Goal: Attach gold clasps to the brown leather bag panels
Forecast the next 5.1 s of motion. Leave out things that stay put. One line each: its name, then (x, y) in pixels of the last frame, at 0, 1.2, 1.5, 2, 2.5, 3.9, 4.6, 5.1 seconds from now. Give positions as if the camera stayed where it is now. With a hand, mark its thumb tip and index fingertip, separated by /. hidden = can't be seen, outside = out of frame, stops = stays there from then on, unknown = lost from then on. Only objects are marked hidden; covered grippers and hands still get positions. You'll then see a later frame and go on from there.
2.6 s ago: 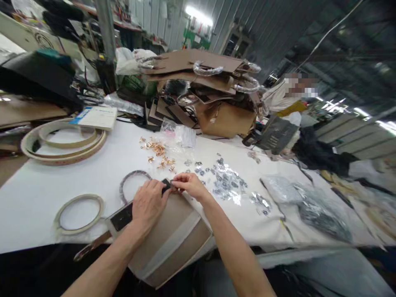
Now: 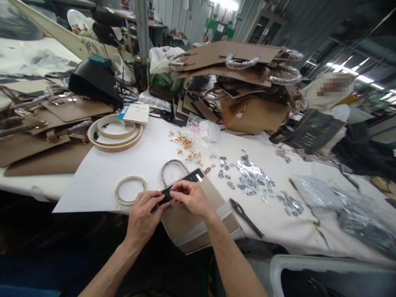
dark metal hand tool: (246, 218) (246, 218) (246, 218) (246, 218) (248, 207) (209, 168) (211, 163) (214, 168)
small silver backing plate: (171, 193) (163, 197) (162, 202) hidden hidden hidden hidden hidden
left hand: (166, 202)/(166, 196) (168, 206)/(164, 194) (169, 206)/(165, 193) (187, 200)/(200, 187) (204, 200)/(204, 182) (204, 198)/(204, 188) stops
right hand: (170, 194)/(172, 193) (166, 200)/(164, 198) (167, 199)/(165, 198) (248, 194)/(247, 192) (250, 208)/(246, 209) (202, 161)/(206, 174) (208, 149)/(211, 162) unknown

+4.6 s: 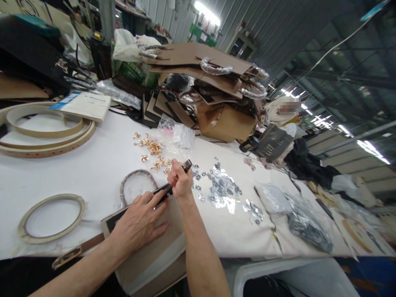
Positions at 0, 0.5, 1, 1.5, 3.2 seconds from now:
dark metal hand tool: (178, 177) (180, 183) (182, 189) (177, 209) (155, 185)
left hand: (167, 219)/(169, 204) (167, 219)/(169, 202) (168, 221)/(165, 200) (153, 219)/(152, 202) (143, 211)/(148, 202)

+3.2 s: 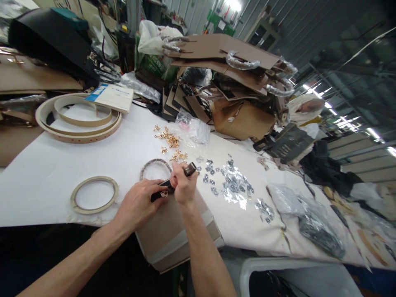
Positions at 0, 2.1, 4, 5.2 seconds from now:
dark metal hand tool: (183, 175) (174, 202) (210, 211) (145, 234)
left hand: (166, 198)/(169, 190) (166, 203)/(169, 198) (163, 217)/(165, 189) (144, 215)/(155, 207)
right hand: (177, 162)/(179, 177) (167, 186)/(166, 199) (209, 194)/(207, 204) (148, 205)/(150, 221)

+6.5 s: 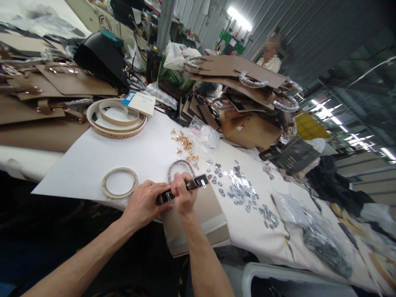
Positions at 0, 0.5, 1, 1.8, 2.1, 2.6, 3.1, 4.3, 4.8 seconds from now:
dark metal hand tool: (184, 186) (217, 201) (256, 221) (253, 219) stops
long tan tape strip: hidden hidden hidden hidden hidden hidden (12, 179) (50, 206) (80, 207)
left hand: (170, 204)/(173, 192) (171, 204)/(173, 188) (173, 197)/(174, 185) (150, 141)/(155, 145) (156, 135)/(160, 140) outside/(0, 96) (0, 164)/(2, 172) (140, 206)/(140, 207) unknown
right hand: (174, 173)/(177, 191) (221, 190)/(221, 204) (245, 216)/(246, 217) (148, 203)/(147, 192) (131, 179)/(140, 175) (125, 167)/(131, 164) (128, 162)/(143, 153) (144, 208)/(144, 205) (151, 221)/(149, 217)

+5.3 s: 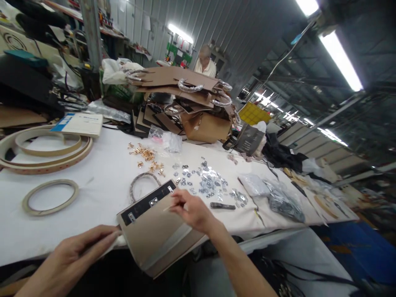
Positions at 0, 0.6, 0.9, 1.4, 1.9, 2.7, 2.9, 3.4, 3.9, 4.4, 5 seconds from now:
long tan tape strip: (19, 271) (74, 250) (76, 248) (76, 246) (73, 251) (52, 265) (51, 265) outside outside outside (44, 291)
left hand: (123, 237)/(128, 234) (159, 222)/(161, 227) (159, 221)/(161, 227) (160, 220)/(161, 226) (157, 217)/(162, 211) (138, 240)/(141, 210) (132, 245)/(137, 236) (122, 247)/(131, 244) (107, 241)/(113, 242) (122, 248)/(129, 229) (123, 250)/(133, 227)
right hand: (168, 212)/(166, 207) (172, 191)/(171, 191) (170, 192)/(170, 192) (169, 195)/(167, 186) (164, 219)/(167, 193) (135, 243)/(128, 235) (135, 240)/(125, 241) (125, 248)/(123, 246) (130, 254)/(126, 251) (133, 223)/(133, 223) (129, 221)/(128, 215)

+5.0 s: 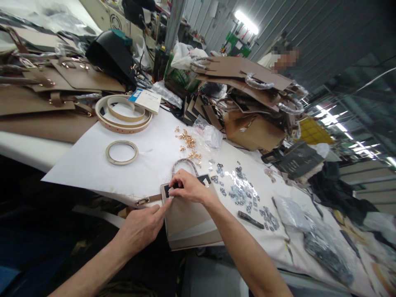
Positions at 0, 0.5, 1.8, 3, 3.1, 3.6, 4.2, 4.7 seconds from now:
brown leather bag panel with handle: (193, 214) (193, 214) (207, 220) stops
long tan tape strip: (108, 218) (96, 214) (134, 230) (163, 204) (159, 206) (157, 209) (125, 225) (139, 222)
left hand: (161, 215)/(171, 201) (159, 213)/(171, 201) (153, 205)/(155, 195) (163, 204)/(158, 214) (162, 205)/(160, 215) (161, 208)/(153, 218) (169, 229)/(182, 230) (174, 222)/(186, 215)
right hand: (170, 194)/(170, 189) (169, 193)/(172, 189) (164, 208)/(163, 208) (165, 210)/(167, 193) (161, 211)/(162, 194) (164, 206)/(160, 204) (191, 191)/(191, 185) (210, 203)/(210, 203)

